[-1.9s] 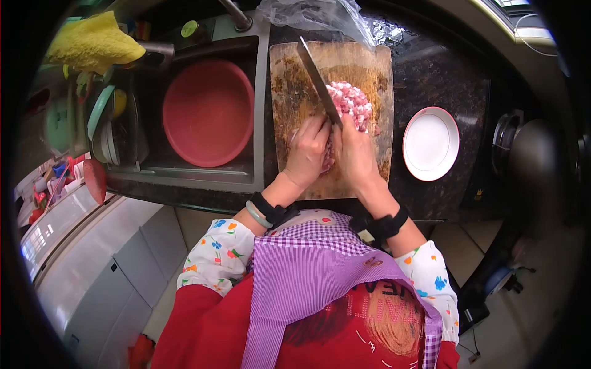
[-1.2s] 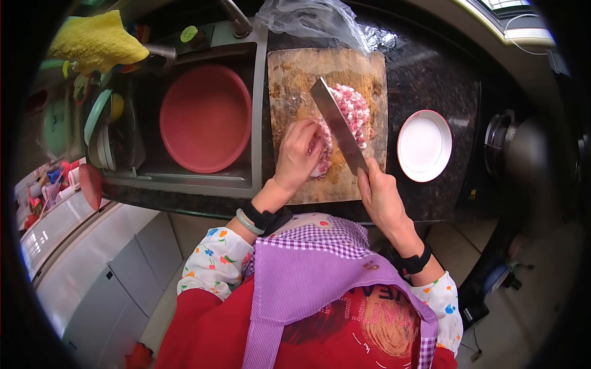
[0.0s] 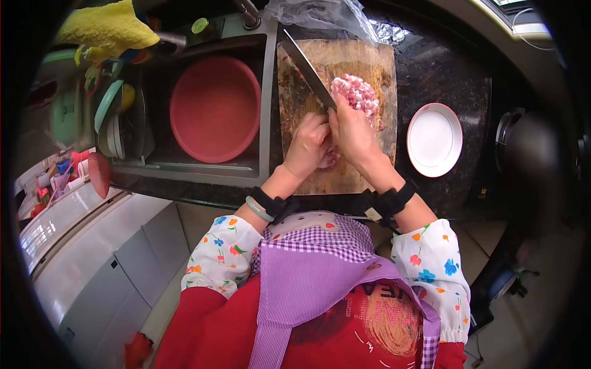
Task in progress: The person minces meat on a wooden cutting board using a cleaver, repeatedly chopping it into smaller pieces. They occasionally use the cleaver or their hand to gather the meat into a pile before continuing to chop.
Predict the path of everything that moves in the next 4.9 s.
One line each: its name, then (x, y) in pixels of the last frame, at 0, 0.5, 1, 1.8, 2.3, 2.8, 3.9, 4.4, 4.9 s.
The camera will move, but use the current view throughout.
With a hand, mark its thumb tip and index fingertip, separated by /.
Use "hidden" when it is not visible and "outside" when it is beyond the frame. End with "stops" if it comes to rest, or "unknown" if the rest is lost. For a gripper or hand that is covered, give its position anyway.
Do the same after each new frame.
steel cleaver: (312, 76) (348, 110) (345, 129) (336, 95) (325, 111) (337, 117) (321, 118) (348, 98) (340, 115)
raw chopped pork: (353, 100) (326, 137) (345, 120) (341, 124) (347, 117) (346, 118) (345, 119) (328, 135) (346, 113)
left hand: (327, 137)/(329, 128) (299, 79)/(298, 66) (320, 138)/(317, 123) (320, 141)/(321, 126) (329, 140)/(329, 127) (321, 139)/(320, 128) (323, 138)/(322, 127) (321, 160)/(326, 128) (325, 149)/(321, 113)
right hand: (333, 114)/(338, 110) (364, 155)/(367, 144) (367, 173)/(368, 161) (355, 135)/(359, 135) (347, 153)/(352, 147) (360, 163)/(365, 160) (344, 163)/(348, 159) (358, 135)/(357, 131) (366, 164)/(366, 149)

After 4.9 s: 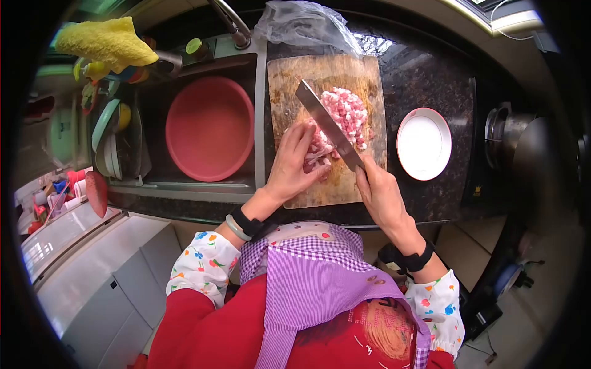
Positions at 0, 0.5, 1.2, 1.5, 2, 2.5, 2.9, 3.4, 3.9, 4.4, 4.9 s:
steel cleaver: (331, 126) (329, 138) (336, 146) (313, 106) (330, 137) (312, 96) (330, 145) (311, 99) (354, 120) (348, 118) (327, 107)
raw chopped pork: (336, 125) (337, 125) (335, 127) (338, 122) (335, 125) (341, 116) (335, 127) (339, 119) (318, 142) (331, 132) (335, 131)
left hand: (318, 161)/(312, 127) (318, 156)/(320, 132) (315, 147)/(312, 130) (319, 148)/(318, 131) (310, 144)/(308, 132) (316, 149)/(316, 137) (311, 146)/(310, 135) (315, 148)/(316, 139) (320, 110)/(320, 103) (320, 130)/(319, 112) (319, 131)/(319, 119)
right hand: (359, 171)/(358, 157) (352, 182)/(354, 176) (359, 186)/(363, 179) (333, 148)/(337, 141) (356, 180)/(361, 175) (330, 131)/(332, 123) (357, 186)/(363, 183) (330, 136)/(331, 128) (360, 158)/(356, 158) (364, 164)/(367, 158) (347, 153)/(350, 149)

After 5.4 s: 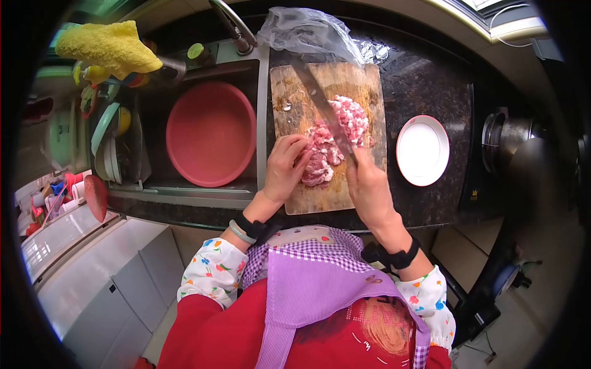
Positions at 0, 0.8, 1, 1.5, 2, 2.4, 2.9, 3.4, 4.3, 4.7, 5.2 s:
steel cleaver: (325, 111) (351, 122) (349, 122) (349, 123) (337, 105) (320, 128) (319, 136) (317, 134) (328, 160) (298, 113) (330, 158)
raw chopped pork: (329, 143) (331, 133) (320, 149) (320, 148) (341, 131) (335, 144) (339, 150) (337, 149) (337, 142) (340, 135) (335, 143)
left hand: (307, 152)/(307, 142) (334, 161)/(336, 153) (318, 135)/(312, 121) (303, 121)/(305, 115) (323, 167)/(331, 148) (320, 176)/(324, 164) (326, 185)/(328, 173) (324, 192)/(329, 183) (307, 153)/(307, 143) (312, 155)/(313, 146) (305, 151)/(302, 143)
right hand: (347, 163)/(349, 154) (367, 159)/(368, 154) (363, 158)/(363, 157) (361, 161)/(361, 156) (376, 134)/(380, 130) (372, 124)/(364, 117) (366, 122)/(353, 115) (365, 125)/(354, 119) (353, 204)/(352, 195) (325, 159)/(328, 156) (356, 196)/(360, 194)

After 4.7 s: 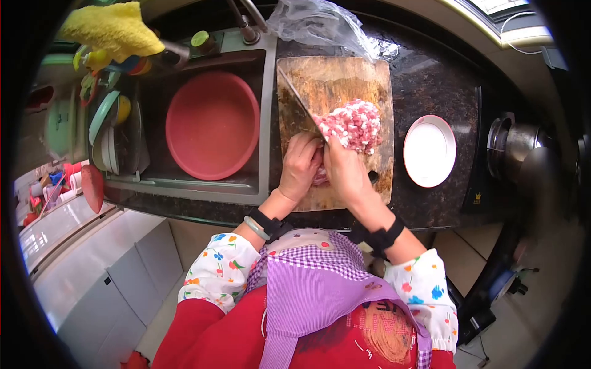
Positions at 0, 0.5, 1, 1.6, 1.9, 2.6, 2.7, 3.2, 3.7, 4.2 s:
steel cleaver: (305, 106) (336, 154) (323, 114) (303, 96) (330, 126) (323, 112) (333, 120) (337, 154) (309, 83) (364, 104)
raw chopped pork: (347, 131) (342, 139) (348, 134) (353, 128) (339, 142) (334, 145) (331, 148) (343, 136) (332, 148) (339, 134)
left hand: (317, 150)/(319, 141) (310, 145)/(308, 137) (319, 152)/(317, 144) (320, 153)/(321, 143) (311, 153)/(307, 143) (316, 159)/(312, 144) (315, 164)/(310, 147) (316, 165)/(313, 148) (316, 161)/(320, 144) (336, 164)/(340, 150)
right hand: (331, 155)/(335, 152) (362, 195)/(366, 193) (346, 155)/(348, 153) (323, 133)/(325, 131) (356, 169)/(359, 167) (345, 148)/(345, 146) (355, 159)/(355, 156) (365, 193)/(370, 193) (324, 114)/(330, 120) (371, 144)/(369, 145)

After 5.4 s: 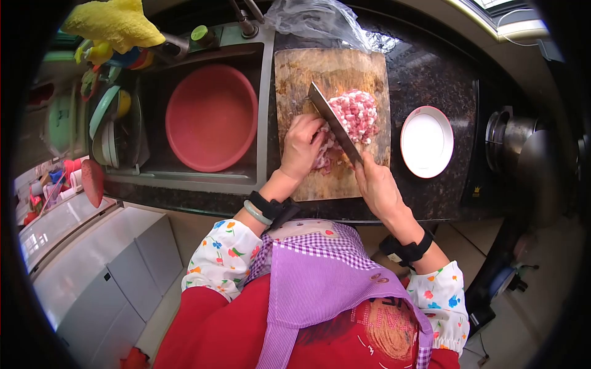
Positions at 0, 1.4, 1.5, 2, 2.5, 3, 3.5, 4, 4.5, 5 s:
steel cleaver: (335, 125) (330, 95) (333, 103) (323, 107) (333, 127) (326, 89) (359, 102) (359, 111) (347, 120) (335, 136)
raw chopped pork: (345, 124) (354, 118) (341, 130) (346, 122) (344, 125) (333, 137) (335, 132) (330, 131) (338, 132) (345, 123)
left hand: (321, 134)/(323, 121) (323, 143)/(327, 128) (315, 143)/(317, 126) (322, 140)/(326, 132) (316, 142)/(316, 127) (322, 143)/(325, 131) (322, 134)/(323, 130) (340, 174)/(351, 160) (320, 139)/(319, 134) (319, 143)/(321, 132)
right hand: (359, 167)/(362, 161) (346, 133)/(349, 128) (351, 147)/(354, 142) (340, 150)/(344, 144) (356, 169)/(360, 164) (342, 120)/(345, 115) (373, 145)/(376, 135) (375, 152)/(380, 146) (370, 166)/(376, 163) (360, 179)/(364, 174)

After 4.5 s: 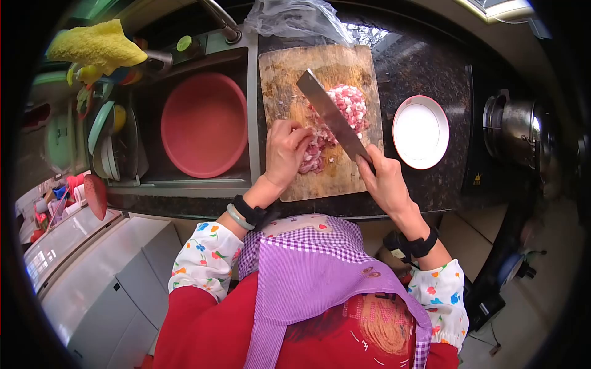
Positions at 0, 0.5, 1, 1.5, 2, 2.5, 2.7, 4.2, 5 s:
steel cleaver: (333, 117) (324, 134) (317, 108) (324, 131) (293, 91) (318, 136) (314, 135) (312, 115) (319, 135)
raw chopped pork: (327, 129) (333, 120) (333, 121) (332, 117) (335, 112) (330, 122) stops
left hand: (309, 138)/(308, 133) (309, 142)/(310, 131) (305, 143)/(305, 130) (310, 140)/(311, 130) (311, 143)/(312, 133) (305, 140)/(304, 133) (305, 144)/(308, 135) (303, 130)/(303, 121) (302, 138)/(305, 130)
right hand: (360, 161)/(366, 158) (352, 175)/(356, 170) (344, 151)/(346, 144) (353, 172)/(357, 170) (321, 131)/(324, 125) (347, 173)/(351, 169) (345, 171)/(348, 166) (334, 156)/(339, 148) (344, 176)/(350, 170)

